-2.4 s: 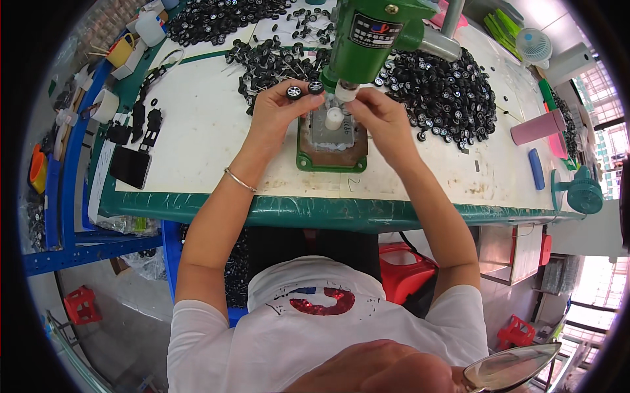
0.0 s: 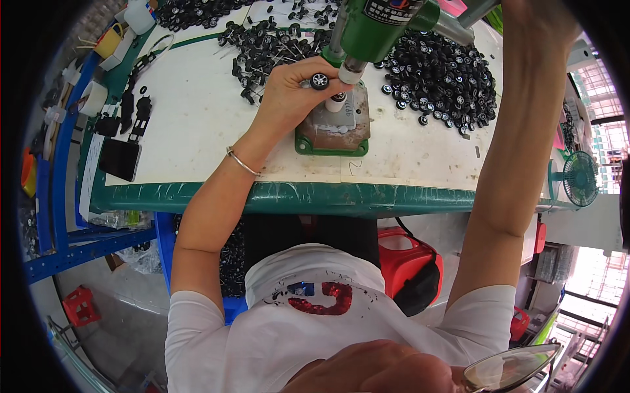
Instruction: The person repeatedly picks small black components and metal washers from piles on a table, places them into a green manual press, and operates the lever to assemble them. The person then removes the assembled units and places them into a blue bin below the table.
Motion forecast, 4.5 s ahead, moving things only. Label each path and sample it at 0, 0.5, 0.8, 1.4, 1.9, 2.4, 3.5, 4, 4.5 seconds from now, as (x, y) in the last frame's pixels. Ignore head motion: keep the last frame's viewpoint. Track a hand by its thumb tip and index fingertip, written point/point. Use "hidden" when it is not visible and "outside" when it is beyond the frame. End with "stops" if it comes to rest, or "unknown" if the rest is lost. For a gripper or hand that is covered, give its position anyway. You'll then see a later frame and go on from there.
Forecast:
metal press lever: hidden hidden (507, 16) outside (470, 10) (470, 10) (477, 2) hidden hidden
bunch of black wheel-and-axle units: (320, 82) (317, 89) (321, 87) (270, 77) (260, 72) (280, 69) (327, 79) (318, 82) (319, 85)
small black wheel: hidden hidden hidden hidden (424, 120) (339, 93) stops
left hand: (343, 90)/(345, 81) (345, 95)/(343, 84) (348, 92)/(349, 76) (288, 82)/(279, 80) (285, 78)/(278, 78) (306, 71)/(310, 65) (352, 91)/(351, 80) (345, 92)/(344, 81) (346, 95)/(344, 83)

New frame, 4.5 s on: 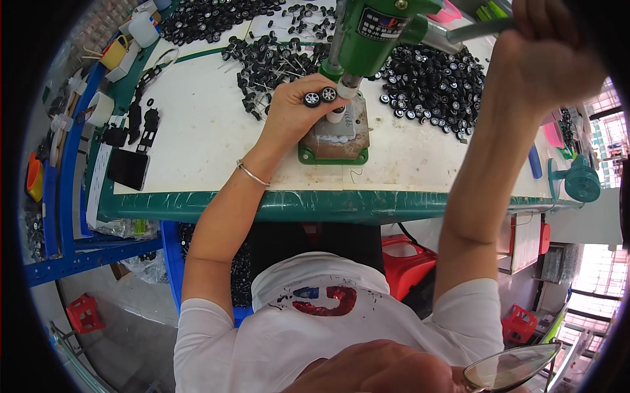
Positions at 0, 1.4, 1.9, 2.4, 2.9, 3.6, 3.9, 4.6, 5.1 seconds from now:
metal press lever: hidden (454, 13) (454, 13) (454, 13) (454, 13) outside (464, 1) (459, 20) (461, 11)
bunch of black wheel-and-axle units: (320, 97) (292, 85) (281, 97) (286, 82) (311, 86) (327, 93) (324, 89) (316, 93) (323, 90)
small black wheel: hidden hidden hidden (406, 113) (338, 108) stops
left hand: (346, 106)/(344, 94) (291, 89)/(293, 81) (299, 77)/(301, 76) (313, 79)/(314, 78) (334, 96)/(331, 91) (354, 100)/(349, 94) stops

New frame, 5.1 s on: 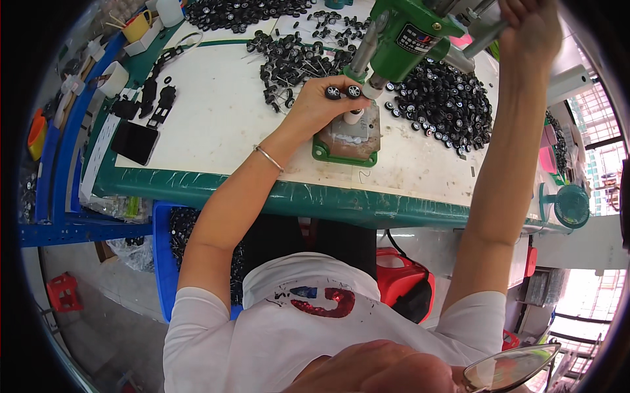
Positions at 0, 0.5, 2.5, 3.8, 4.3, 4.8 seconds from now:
metal press lever: (484, 39) (477, 23) (478, 31) stops
bunch of black wheel-and-axle units: (343, 92) (302, 73) (294, 107) (295, 92) (343, 87) (341, 90)
small black wheel: hidden hidden (423, 133) (358, 109) stops
left hand: (367, 106)/(363, 96) (315, 82)/(305, 77) (301, 116)/(296, 106) (324, 104)/(321, 94) (370, 104)/(363, 97) (366, 103)/(363, 95)

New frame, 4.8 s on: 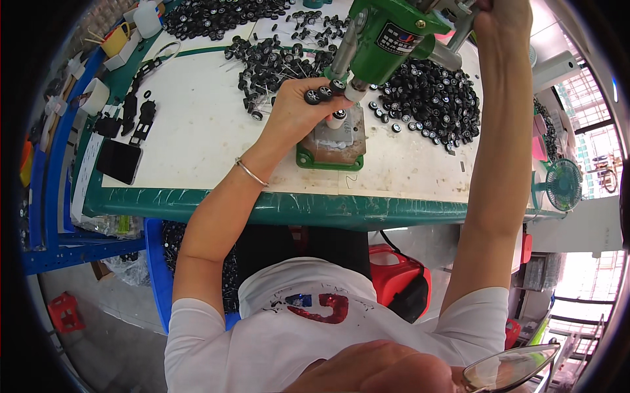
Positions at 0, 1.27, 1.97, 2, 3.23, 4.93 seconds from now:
metal press lever: (465, 28) (470, 33) (453, 23) (453, 23) (453, 23) hidden
second bunch of black wheel-and-axle units: hidden hidden hidden hidden (314, 89) (339, 104)
left hand: (350, 105)/(347, 97) (348, 102)/(342, 96) (175, 237)/(172, 220) (181, 224)/(179, 207) (312, 98)/(312, 92) (346, 107)/(347, 101)

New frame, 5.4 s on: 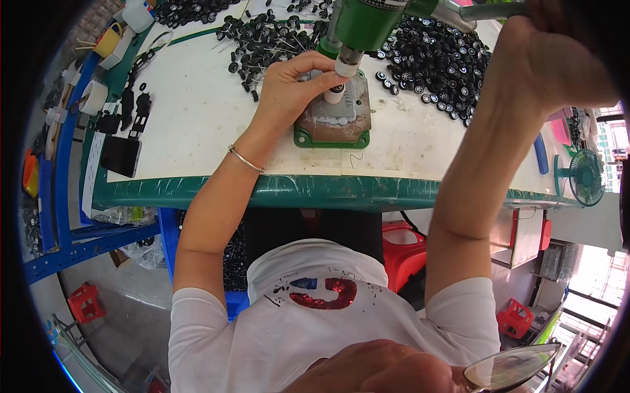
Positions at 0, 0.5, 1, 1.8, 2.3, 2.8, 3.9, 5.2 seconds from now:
metal press lever: hidden outside outside outside outside outside (482, 3) outside
second bunch of black wheel-and-axle units: (335, 79) (333, 63) (243, 94) (287, 70) (312, 72) (318, 69) (311, 77) (231, 83)
small black wheel: hidden hidden hidden (348, 81) (336, 88) (336, 88) (336, 88) hidden
left hand: (342, 81)/(343, 74) (338, 72)/(338, 54) (252, 100)/(250, 85) (297, 74)/(295, 66) (336, 77)/(334, 69) (349, 77)/(349, 66) (343, 82)/(343, 72) (252, 84)/(250, 79)

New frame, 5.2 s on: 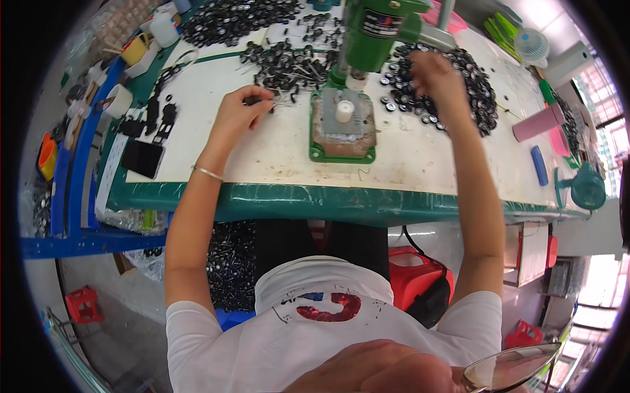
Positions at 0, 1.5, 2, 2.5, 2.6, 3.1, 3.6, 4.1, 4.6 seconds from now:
metal press lever: (445, 14) (445, 14) (445, 14) (454, 15) (453, 16) (458, 28) (453, 16) (445, 14) (445, 14)
second bunch of black wheel-and-axle units: (253, 101) (318, 95) (328, 93) (327, 96) (327, 96) (323, 99) (326, 92) (245, 105) (269, 110)
left hand: (272, 103)/(270, 99) (340, 100)/(337, 96) (356, 96)/(355, 93) (354, 100)/(353, 96) (354, 100)/(352, 96) (350, 104)/(349, 96) (346, 94)/(348, 78) (265, 112)/(266, 104) (289, 115)/(281, 111)
right hand: (420, 60)/(412, 60) (356, 94)/(350, 87) outside unknown

